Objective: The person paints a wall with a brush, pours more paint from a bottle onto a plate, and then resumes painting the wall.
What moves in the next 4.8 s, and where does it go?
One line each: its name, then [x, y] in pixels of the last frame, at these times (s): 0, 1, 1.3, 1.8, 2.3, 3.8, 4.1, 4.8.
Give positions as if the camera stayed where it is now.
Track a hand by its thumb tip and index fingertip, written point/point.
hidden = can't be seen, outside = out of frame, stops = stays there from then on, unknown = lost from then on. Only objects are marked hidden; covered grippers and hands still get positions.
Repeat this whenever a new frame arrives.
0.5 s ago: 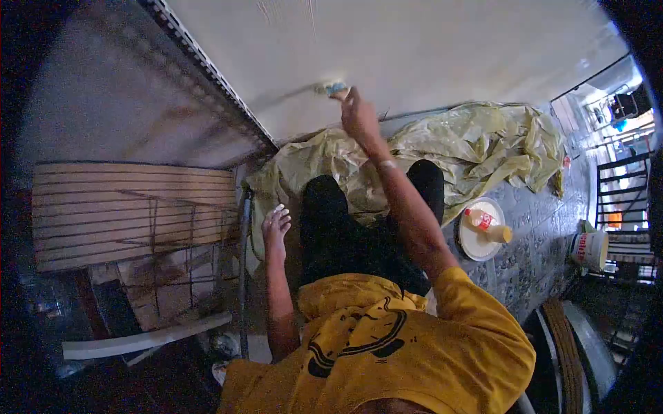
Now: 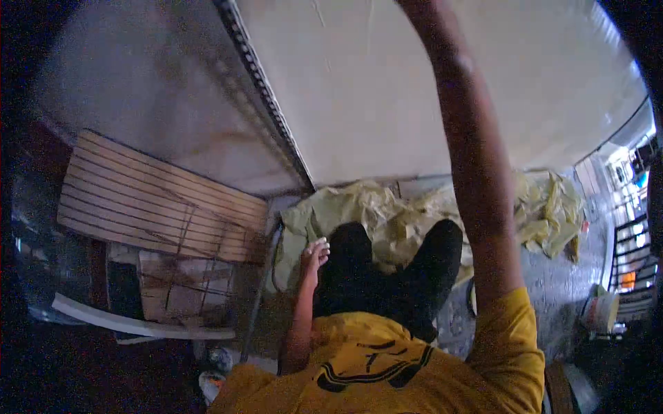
paintbrush with wooden handle and blue band: hidden hidden outside [345, 89] hidden hidden [389, 132] [399, 122]
left hand: [321, 244]/[325, 241] [310, 246]/[315, 241] [312, 247]/[317, 243] [307, 252]/[311, 248] [310, 248]/[314, 243] [322, 249]/[324, 245] [313, 244]/[315, 239] [325, 240]/[327, 238]

